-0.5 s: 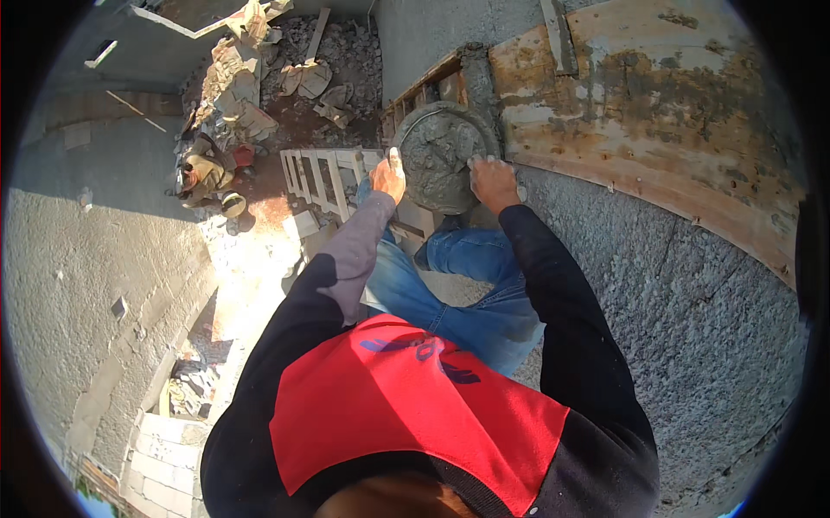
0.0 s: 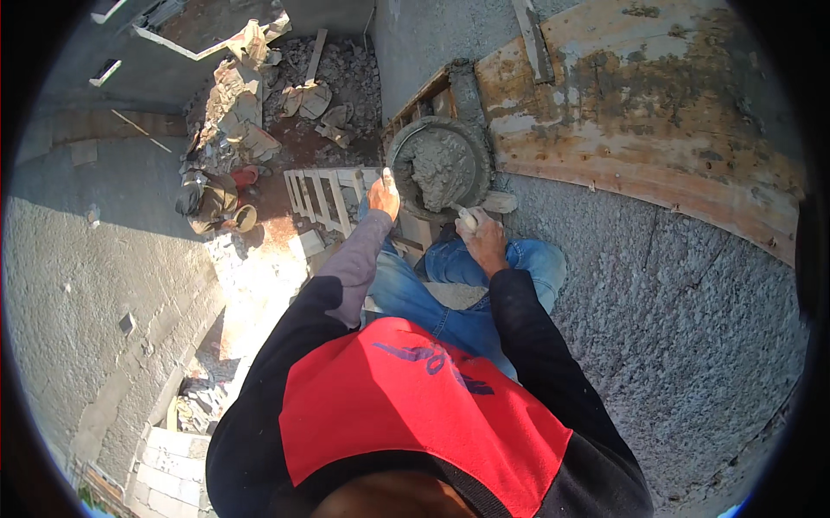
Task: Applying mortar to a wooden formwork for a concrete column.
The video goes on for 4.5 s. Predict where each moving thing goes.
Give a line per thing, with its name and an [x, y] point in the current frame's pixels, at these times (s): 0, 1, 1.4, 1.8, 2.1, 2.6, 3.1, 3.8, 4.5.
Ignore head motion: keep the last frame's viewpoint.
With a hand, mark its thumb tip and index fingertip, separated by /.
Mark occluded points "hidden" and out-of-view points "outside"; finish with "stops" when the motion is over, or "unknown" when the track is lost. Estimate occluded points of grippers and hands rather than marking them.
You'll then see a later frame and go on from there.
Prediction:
wooden-handled steel trowel: [453, 197] hidden [558, 182] [483, 179] [487, 193] [466, 201] [567, 164] hidden hidden
left hand: [390, 169]/[393, 187] [392, 167]/[395, 180] [393, 171]/[397, 182] [391, 191]/[390, 186] [410, 198]/[405, 182] [442, 227]/[428, 211] [426, 225]/[422, 212] [414, 220]/[410, 211] [415, 218]/[408, 208]

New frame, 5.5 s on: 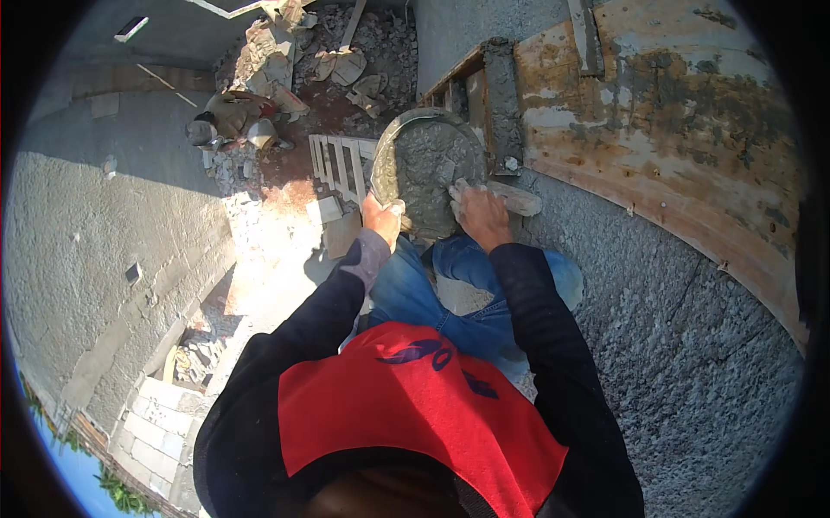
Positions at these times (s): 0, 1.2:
round bucket of mortar: [429, 168] [404, 179]
left hand: [399, 204]/[392, 180] [357, 196]/[355, 168]

